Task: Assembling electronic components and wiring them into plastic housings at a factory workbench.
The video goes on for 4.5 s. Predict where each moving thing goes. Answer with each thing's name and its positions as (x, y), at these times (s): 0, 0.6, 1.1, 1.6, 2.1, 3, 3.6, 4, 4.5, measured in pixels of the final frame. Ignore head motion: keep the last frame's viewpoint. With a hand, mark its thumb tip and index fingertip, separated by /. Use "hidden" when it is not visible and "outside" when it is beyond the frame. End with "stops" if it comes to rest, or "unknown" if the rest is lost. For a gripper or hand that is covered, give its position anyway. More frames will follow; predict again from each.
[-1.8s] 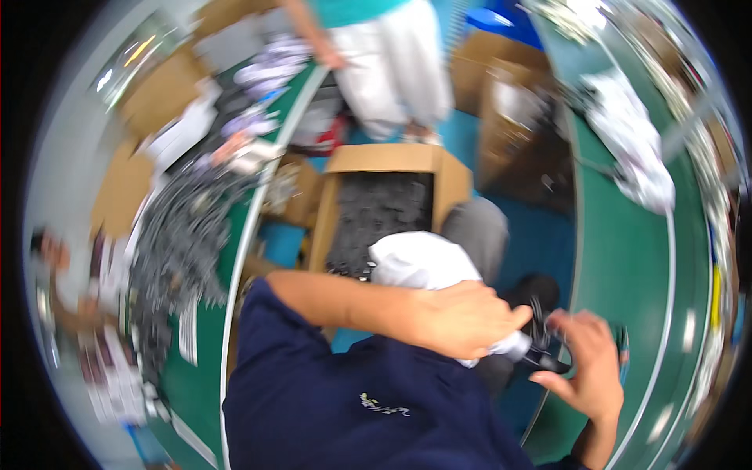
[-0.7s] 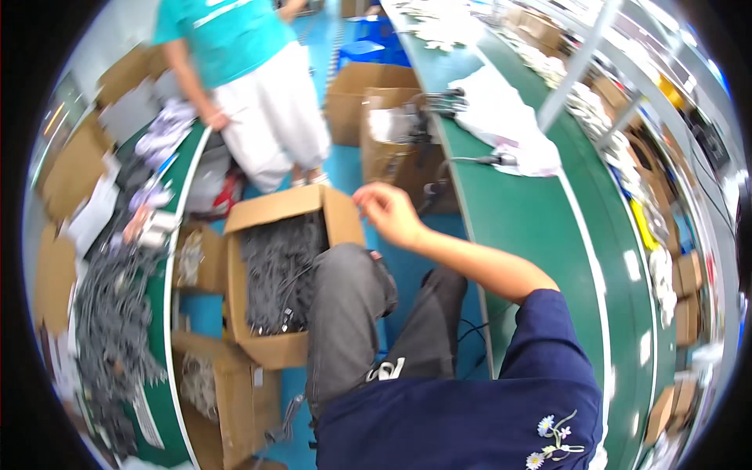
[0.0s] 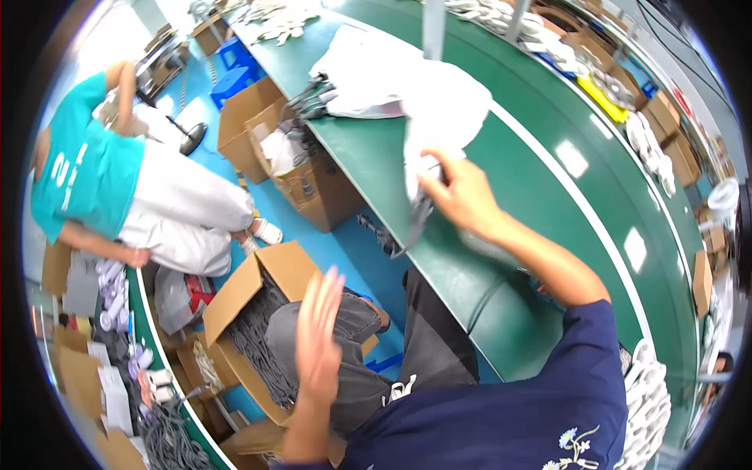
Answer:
hair dryer in white bag: (442, 117) (467, 157) (464, 169) (458, 170) (455, 168) (461, 166) (471, 164) (478, 169) (427, 172)
teal electric screwdriver: (597, 352) (564, 309) (560, 337) (556, 316) (555, 325) (559, 313) (624, 249) (545, 251) (553, 261)
gray power cord: (397, 244) (439, 289) (456, 275) (453, 281) (456, 279) (457, 276) (453, 280) (454, 283) hidden
small black plastic cover: hidden (446, 255) (453, 253) (454, 255) (455, 256) (454, 253) (452, 256) (449, 259) (424, 275)
left hand: (332, 336)/(319, 290) (434, 205)/(465, 226) (431, 209)/(463, 235) (434, 213)/(467, 235) (431, 212)/(467, 235) (432, 209)/(464, 230) (434, 209)/(463, 229) (429, 207)/(457, 226) (415, 223)/(424, 226)
right hand: (426, 168)/(427, 148) (557, 319)/(583, 292) (556, 282)/(554, 259) (565, 286)/(561, 213) (564, 297)/(546, 241) (595, 307)/(567, 232) (642, 247)/(627, 223) (529, 252)/(546, 231) (409, 281)/(423, 274)

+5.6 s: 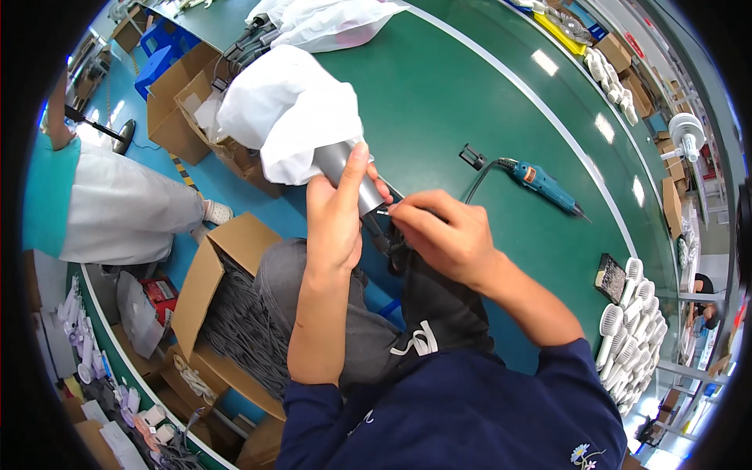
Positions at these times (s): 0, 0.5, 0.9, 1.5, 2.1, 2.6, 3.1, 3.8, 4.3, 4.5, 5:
hair dryer in white bag: (303, 123) (308, 124) (303, 116) (318, 123) (327, 127) (362, 124) (335, 115) (469, 79) stops
gray power cord: (398, 249) (401, 245) (406, 246) (416, 236) (414, 238) (424, 246) (421, 247) (524, 297) (427, 326) (402, 370) outside
gray ribbed cylindrical end cap: hidden hidden hidden hidden hidden hidden (405, 251) (527, 308) (423, 297) (404, 363) hidden
left hand: (361, 148)/(369, 156) (366, 151)/(368, 158) (368, 157)/(369, 160) (364, 156)/(369, 165) (369, 158)/(374, 168) (392, 161)/(396, 169) (357, 151)/(364, 162) (457, 113)/(414, 75) (441, 308)/(429, 275) (425, 370)/(362, 306) outside
right hand: (406, 220)/(401, 211) (404, 215)/(398, 213) (403, 223)/(406, 220) (406, 225)/(405, 201) (404, 220)/(406, 212) (411, 236)/(415, 231) (442, 216)/(446, 217) (625, 202)/(582, 162) (483, 274)/(442, 291) (388, 378)/(381, 365) unknown

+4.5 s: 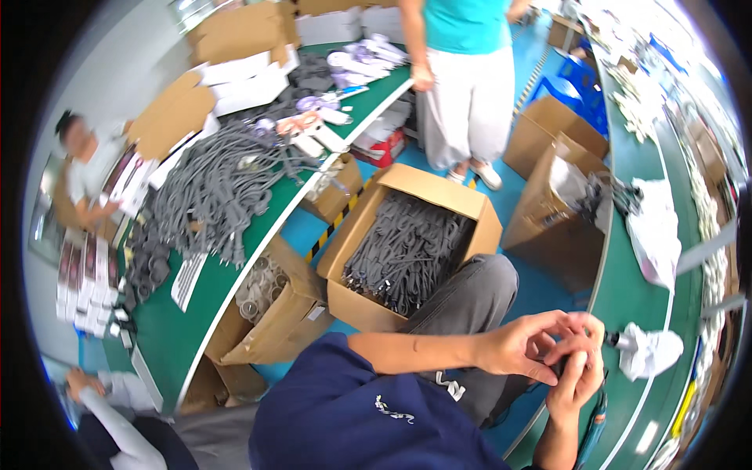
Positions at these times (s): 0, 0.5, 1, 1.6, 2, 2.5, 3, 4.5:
gray power cord: (552, 364) (453, 376) (150, 204) hidden hidden hidden hidden hidden
gray power cord: hidden hidden hidden hidden (409, 274) (407, 276) (503, 334) (540, 382)
gray ribbed cylindrical end cap: (562, 362) (492, 389) (461, 284) (481, 358) (489, 389) (487, 400) (591, 358) (614, 394)
left hand: (551, 379)/(575, 330) (452, 384)/(467, 378) (151, 110)/(159, 115) (400, 256)/(404, 246) (416, 266)/(410, 264) (422, 273)/(425, 270) (506, 335)/(511, 338) (579, 382)/(566, 402)
right hand: (580, 349)/(564, 348) (534, 380)/(567, 292) (465, 251)/(461, 257) (495, 361)/(501, 362) (503, 380)/(507, 379) (505, 389)/(509, 388) (619, 354)/(612, 343) (635, 379)/(620, 376)

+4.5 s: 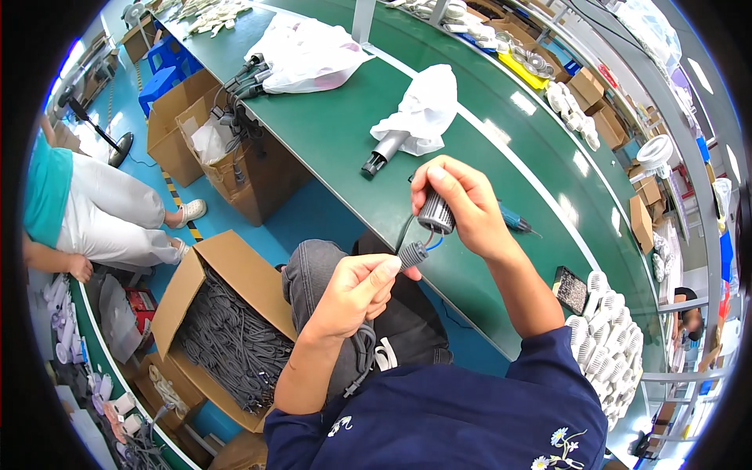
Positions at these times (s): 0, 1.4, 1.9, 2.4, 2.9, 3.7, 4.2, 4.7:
hair dryer in white bag: (419, 114) (419, 114) (349, 115) (257, 178) (241, 194) (250, 189) (254, 191) (264, 184)
gray power cord: (370, 317) (425, 288) (401, 291) (361, 256) (351, 245) (351, 246) (351, 245) (358, 255)
gray ribbed cylindrical end cap: (437, 211) (458, 253) (405, 301) hidden hidden hidden hidden hidden
left hand: (394, 260)/(415, 277) (401, 153)/(372, 123) (351, 142)/(376, 156) (277, 188)/(304, 197) (277, 208)/(290, 214) (277, 211)/(291, 219) (282, 206)/(296, 217) (282, 208)/(298, 219)
right hand: (433, 173)/(417, 192) (498, 245)/(491, 235) (446, 244)/(447, 228) (357, 243)/(354, 232) (352, 260)/(347, 245) (353, 264)/(349, 247) (353, 263)/(350, 247) (345, 263)/(344, 247)

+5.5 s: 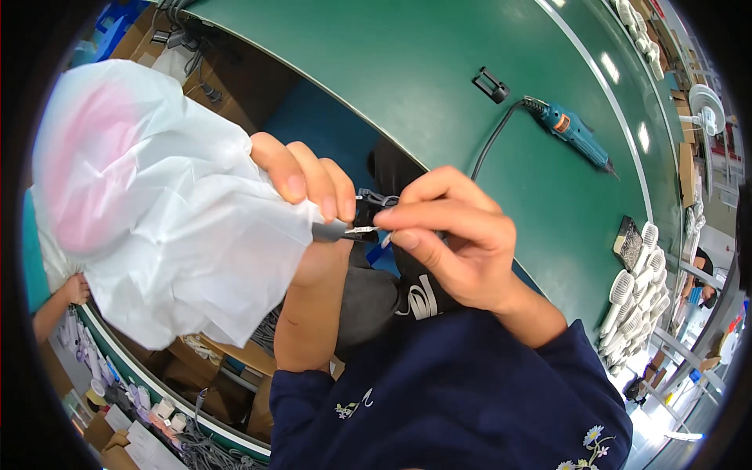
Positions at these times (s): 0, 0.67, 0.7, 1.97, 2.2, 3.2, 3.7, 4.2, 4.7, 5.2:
hair dryer in white bag: (182, 209) (168, 232) (169, 231) (240, 156) (369, 183) (423, 129) (484, 137) (488, 129) (480, 114) (471, 134)
gray power cord: (385, 209) (392, 202) (393, 202) (519, 306) (535, 320) (551, 260) (547, 278) (552, 260) (555, 264) (547, 254)
left hand: (224, 206)/(283, 192) (181, 234)/(214, 137) (182, 238)/(213, 135) (273, 180)/(328, 120) (405, 193)/(485, 194) (384, 150)/(392, 135) (525, 226)/(499, 195) (533, 199)/(535, 201) (442, 179)/(477, 174) (534, 225)/(531, 207)
right hand: (392, 233)/(383, 208) (387, 226)/(391, 212) (386, 228)/(389, 213) (411, 217)/(428, 216) (514, 321)/(533, 284) (537, 265)/(554, 243) (531, 288)/(548, 261) (539, 263)/(559, 246) (539, 268)/(560, 251) (538, 255)/(554, 241)

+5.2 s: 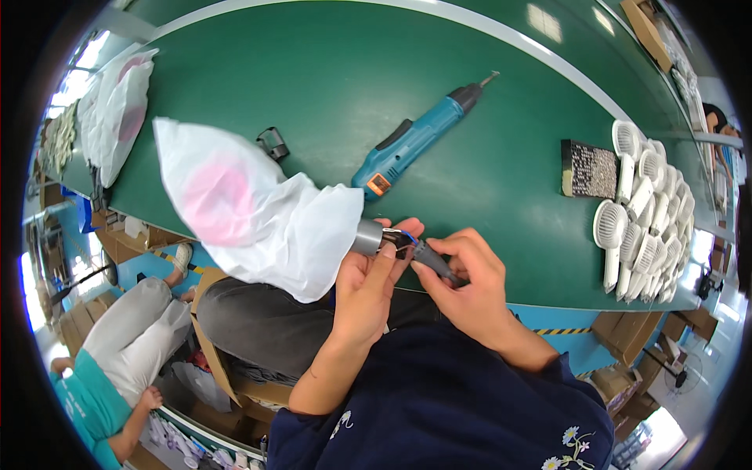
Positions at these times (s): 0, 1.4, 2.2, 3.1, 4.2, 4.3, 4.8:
hair dryer in white bag: (268, 214) (271, 210) (272, 219) (258, 215) (254, 248) (226, 241) (276, 413)
gray power cord: (435, 261) (406, 262) (431, 285) (398, 259) (409, 287) (409, 306) (307, 288)
small black plastic cover: (273, 145) (273, 145) (273, 145) (365, 249) (366, 280) hidden hidden
left hand: (390, 244)/(392, 221) (388, 235)/(387, 226) (397, 239)/(382, 220) (314, 233)/(355, 207) (376, 377)/(395, 348) (385, 359)/(404, 299) (254, 355)/(275, 353)
right hand: (424, 265)/(437, 243) (410, 275)/(412, 243) (397, 165)/(405, 151) (377, 263)/(382, 236) (382, 297)/(384, 266) (383, 306)/(380, 280) (534, 115)/(536, 93)

